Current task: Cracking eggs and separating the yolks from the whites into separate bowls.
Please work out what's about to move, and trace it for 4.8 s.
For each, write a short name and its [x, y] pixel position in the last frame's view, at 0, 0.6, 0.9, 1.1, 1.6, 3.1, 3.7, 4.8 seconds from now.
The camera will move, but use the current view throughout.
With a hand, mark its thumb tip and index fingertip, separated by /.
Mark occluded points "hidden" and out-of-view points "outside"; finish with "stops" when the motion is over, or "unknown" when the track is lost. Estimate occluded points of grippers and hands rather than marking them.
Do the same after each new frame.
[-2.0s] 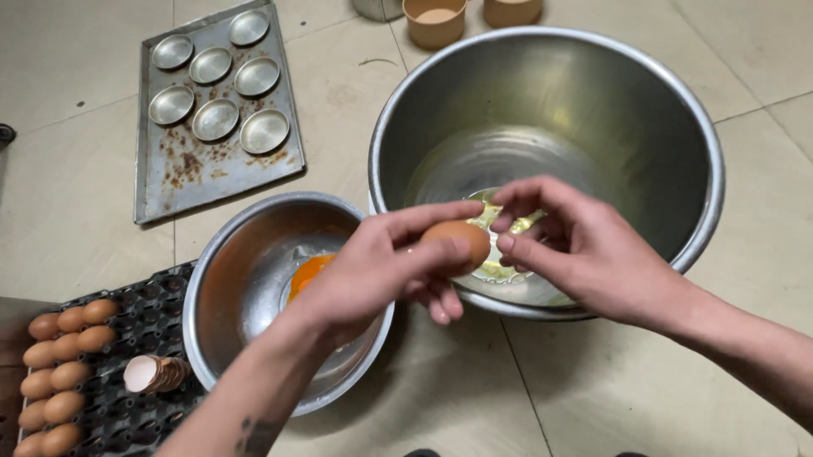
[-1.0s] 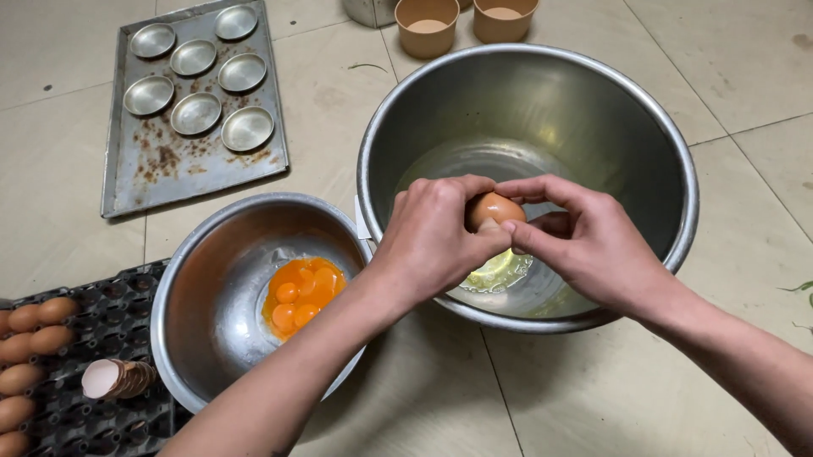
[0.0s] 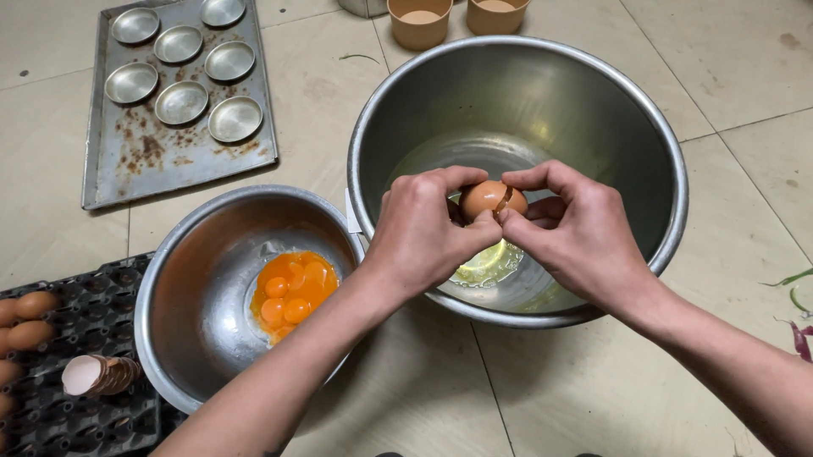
brown egg / eggshell: [493, 203] [525, 175] [532, 182] [530, 187] [514, 187] [527, 183] [526, 188] [532, 182]
brown eggshell half: hidden [487, 178] [465, 165] [459, 166] [463, 172] [481, 188] [470, 176] [477, 185]
left hand: [500, 220]/[489, 183] [470, 179]/[485, 171] [447, 161]/[467, 165] [444, 163]/[462, 162] [448, 170]/[463, 158] [484, 215]/[497, 165] [468, 208]/[489, 149] [478, 212]/[488, 160]
right hand: [501, 218]/[502, 190] [527, 183]/[513, 151] [534, 203]/[517, 154] [526, 209]/[515, 161] [516, 216]/[512, 159] [511, 212]/[509, 157] [514, 215]/[510, 160] [513, 208]/[516, 151]

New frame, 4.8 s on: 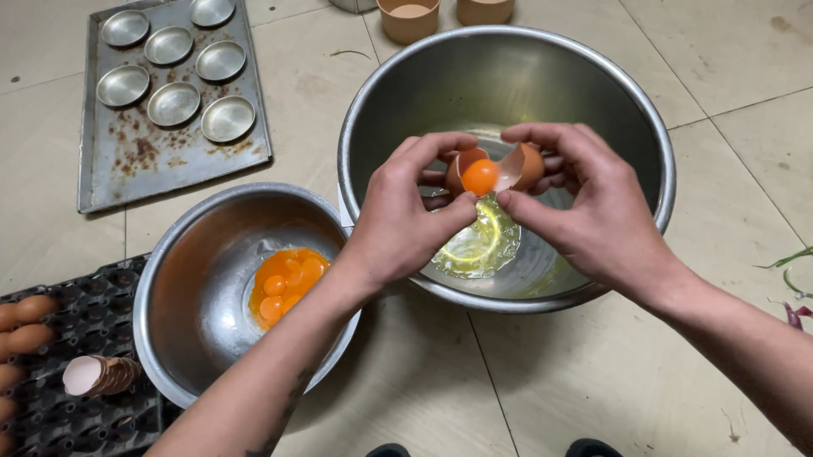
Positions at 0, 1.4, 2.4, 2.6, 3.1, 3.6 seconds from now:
brown egg / eggshell: [521, 168] [521, 188] [513, 193] [505, 188] [484, 203] [496, 182]
brown eggshell half: [467, 173] [438, 158] [212, 232] [216, 221] [240, 187] [485, 181]
left hand: [469, 200]/[478, 148] [439, 181]/[447, 131] [229, 240]/[215, 209] [228, 229]/[210, 200] [259, 207]/[236, 159] [482, 207]/[489, 146]
right hand: [504, 195]/[504, 137] [501, 214]/[495, 135] [509, 217]/[498, 167] [510, 218]/[492, 162] [487, 233]/[473, 180] [490, 219]/[482, 160]

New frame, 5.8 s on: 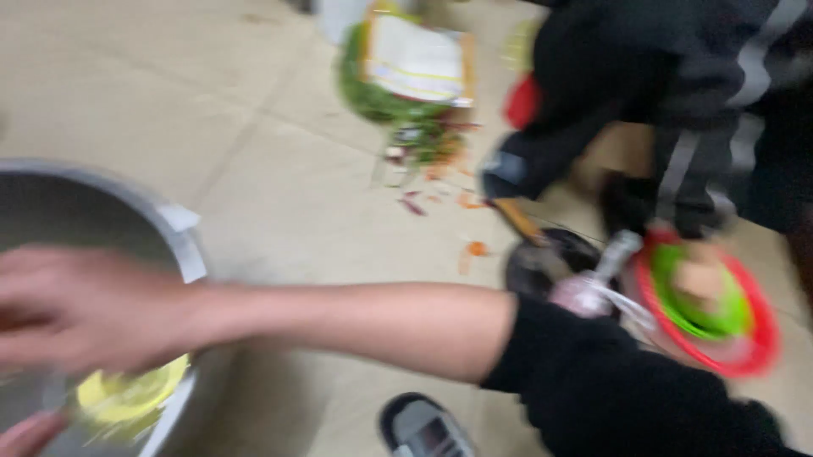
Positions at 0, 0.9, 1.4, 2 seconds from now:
left hand: [189, 330]/[149, 249] [37, 400]/outside outside outside
right hand: [97, 335]/[101, 311] outside outside outside

